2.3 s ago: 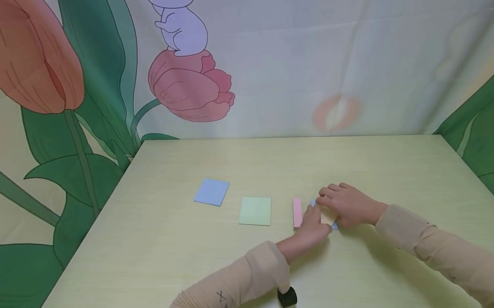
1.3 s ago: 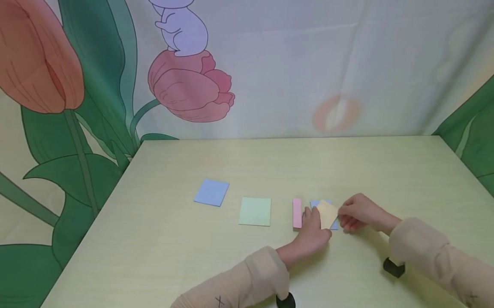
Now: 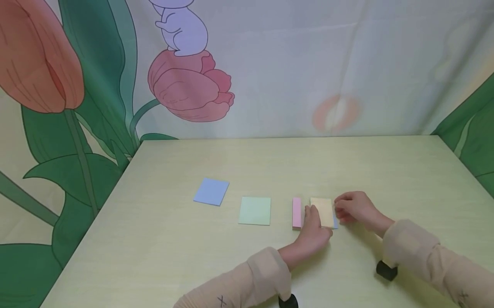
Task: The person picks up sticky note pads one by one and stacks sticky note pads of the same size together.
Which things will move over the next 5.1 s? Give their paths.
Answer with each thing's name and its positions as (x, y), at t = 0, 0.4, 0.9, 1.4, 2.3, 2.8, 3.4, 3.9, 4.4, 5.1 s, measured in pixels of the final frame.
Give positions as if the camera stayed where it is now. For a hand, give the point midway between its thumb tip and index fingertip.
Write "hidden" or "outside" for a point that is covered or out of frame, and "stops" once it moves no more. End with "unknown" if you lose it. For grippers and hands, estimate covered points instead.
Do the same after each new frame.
yellow rectangular sticky note pad: (322, 212) (323, 211) (330, 211) (336, 210) stops
blue rectangular sticky note pad: (324, 214) (324, 214) (330, 214) (336, 214) stops
right hand: (320, 199) (320, 199) (325, 199) (330, 199) (330, 196) (328, 197) (329, 188) (319, 187) (314, 190) (314, 193)

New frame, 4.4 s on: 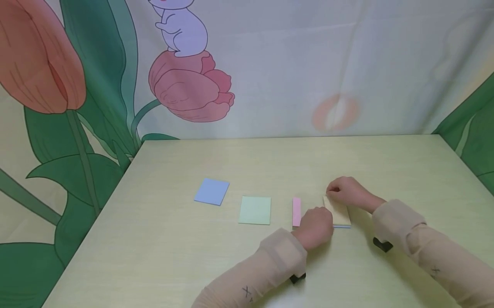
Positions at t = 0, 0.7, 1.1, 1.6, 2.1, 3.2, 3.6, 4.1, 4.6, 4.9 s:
right hand: (314, 189) (314, 192) (314, 193) (313, 193) (313, 193) (317, 188) (334, 201) (332, 211) stops

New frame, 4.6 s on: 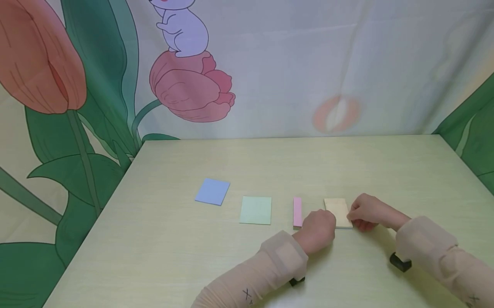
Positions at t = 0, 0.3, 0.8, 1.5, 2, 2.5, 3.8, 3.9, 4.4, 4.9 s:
left hand: (312, 223) (312, 222) (312, 223) (312, 222) (311, 223) (310, 228) (293, 223) (289, 221) (271, 213) (254, 208)
right hand: (334, 214) (334, 214) (333, 214) (333, 214) (334, 212) (332, 203) (306, 197) (303, 197) (293, 196) (283, 196)

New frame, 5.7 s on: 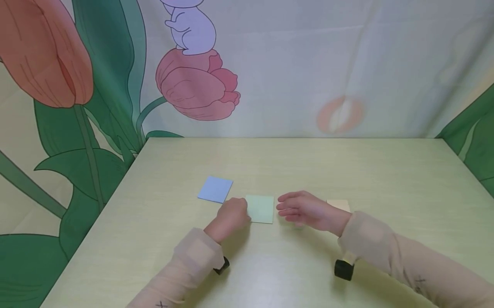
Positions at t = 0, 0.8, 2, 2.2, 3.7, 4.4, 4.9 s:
left hand: (240, 211) (238, 212) (234, 208) (232, 202) (207, 189) (206, 194) (207, 196)
right hand: (272, 197) (266, 201) (262, 198) (259, 195) (234, 186) (225, 187) (226, 186)

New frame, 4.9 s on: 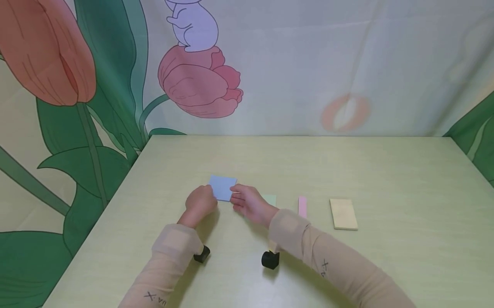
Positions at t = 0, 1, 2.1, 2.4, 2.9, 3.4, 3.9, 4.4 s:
left hand: (210, 195) (208, 188) (211, 187) (207, 189) (213, 204) (212, 203) (209, 201) (206, 198)

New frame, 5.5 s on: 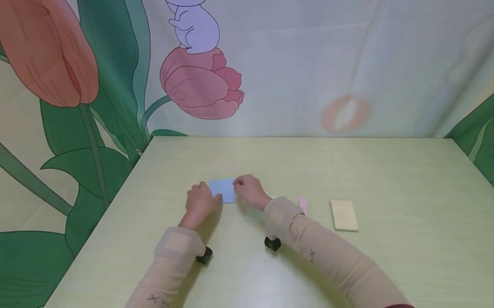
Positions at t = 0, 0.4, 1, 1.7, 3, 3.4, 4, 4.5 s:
left hand: (212, 189) (220, 190) (222, 193) (219, 198) (222, 200) (221, 200) (218, 194) (219, 199)
right hand: (230, 183) (232, 182) (231, 185) (237, 181) (258, 222) unknown

